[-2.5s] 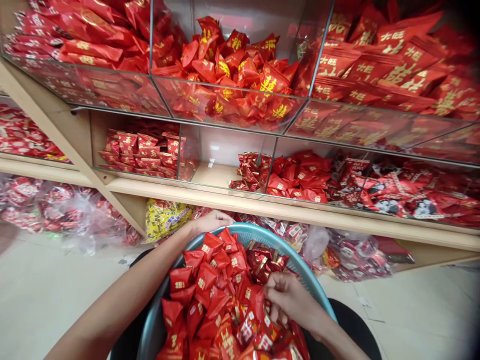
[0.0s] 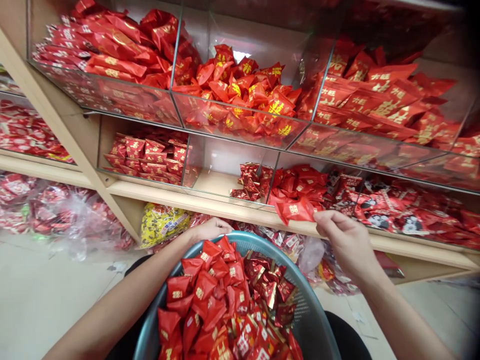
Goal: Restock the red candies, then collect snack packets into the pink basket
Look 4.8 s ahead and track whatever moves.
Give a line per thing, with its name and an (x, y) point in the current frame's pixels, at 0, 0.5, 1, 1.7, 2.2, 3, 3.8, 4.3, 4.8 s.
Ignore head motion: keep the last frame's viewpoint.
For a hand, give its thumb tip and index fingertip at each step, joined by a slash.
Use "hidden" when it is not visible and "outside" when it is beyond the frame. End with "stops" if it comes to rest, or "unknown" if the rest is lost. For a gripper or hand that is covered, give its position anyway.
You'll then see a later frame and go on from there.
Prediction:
red candy packet with gold print: (295, 210) (245, 294) (244, 293) (238, 299) stops
red candy packet with gold print: hidden hidden hidden hidden hidden hidden hidden (310, 177) (267, 238)
right hand: (313, 216)/(312, 223) (259, 286)/(273, 302) (256, 290)/(263, 313) (251, 294)/(256, 317) (296, 209)/(293, 215) (266, 194)/(273, 192) (281, 187)/(278, 189) (303, 187)/(301, 181) (284, 231)/(284, 226)

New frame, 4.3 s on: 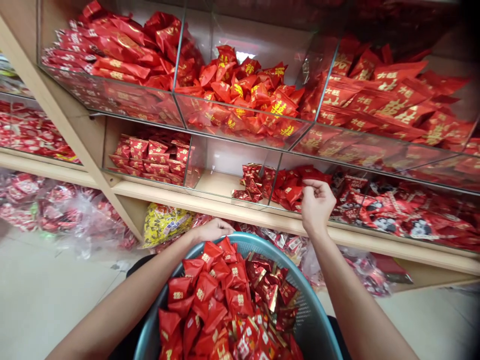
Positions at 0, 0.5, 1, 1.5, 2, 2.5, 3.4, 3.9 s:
red candy packet with gold print: (313, 179) (270, 240) (246, 270) (239, 268) (239, 262) stops
blue plastic basket: (237, 316) (235, 320) (239, 318) (238, 319) (238, 308) (241, 294) (240, 318) (238, 314)
right hand: (307, 189)/(305, 183) (287, 234)/(287, 228) (255, 254)/(250, 247) (249, 254)/(244, 241) (247, 250)/(242, 239) (293, 210)/(286, 201) (293, 205)/(283, 199) (292, 206)/(284, 197)

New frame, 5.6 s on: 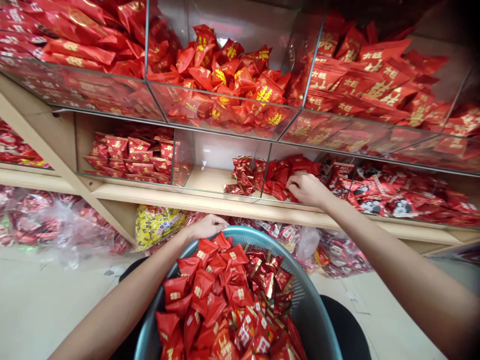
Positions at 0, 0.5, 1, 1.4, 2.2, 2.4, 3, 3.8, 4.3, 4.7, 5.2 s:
red candy packet with gold print: hidden hidden hidden hidden (299, 194) (299, 189) (249, 291) (232, 294) stops
red candy packet with gold print: hidden hidden hidden hidden hidden hidden hidden (306, 198) (306, 198) (306, 198) (308, 183)
right hand: (291, 185)/(288, 190) (304, 191)/(296, 194) (300, 191)/(296, 190) (308, 186)/(302, 180) (300, 195)/(297, 196) (307, 189)/(302, 188) (261, 274)/(261, 284) (237, 279)/(239, 289) (287, 224)/(286, 233) (304, 181)/(307, 184) (314, 179)/(313, 182)

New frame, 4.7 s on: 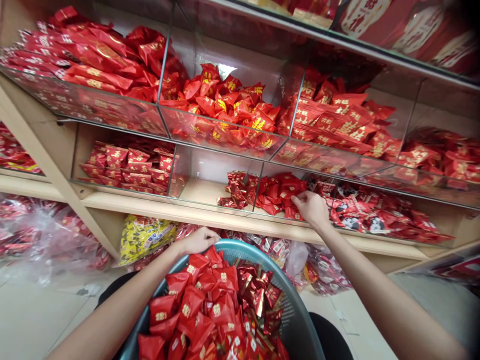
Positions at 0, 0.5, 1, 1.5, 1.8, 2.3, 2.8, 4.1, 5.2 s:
red candy packet with gold print: (293, 212) (296, 199) (286, 248) (264, 283) (254, 292) hidden hidden hidden (233, 288)
blue plastic basket: (223, 321) (222, 324) (226, 335) (225, 337) stops
right hand: (293, 197)/(295, 200) (301, 196)/(301, 199) (302, 243)/(302, 243) (264, 264)/(259, 264) (247, 298)/(251, 272) (237, 303)/(210, 267) (225, 296)/(200, 269) (224, 295)/(216, 269) (232, 293)/(228, 276)

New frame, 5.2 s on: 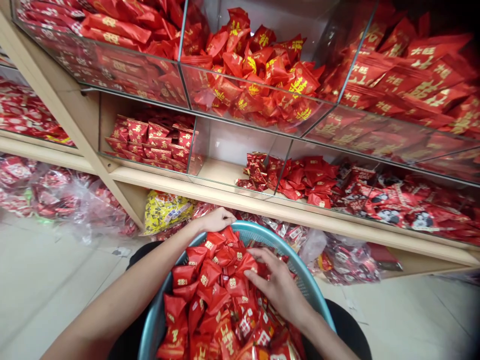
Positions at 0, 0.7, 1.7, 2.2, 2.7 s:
red candy packet with gold print: (247, 265) (237, 270) stops
red candy packet with gold print: (319, 201) (319, 201) (315, 196) (320, 193) (240, 248)
right hand: (248, 270)/(245, 254) (272, 228)/(270, 218) (313, 186)/(310, 189) (323, 193)/(324, 196) (258, 261)/(248, 255)

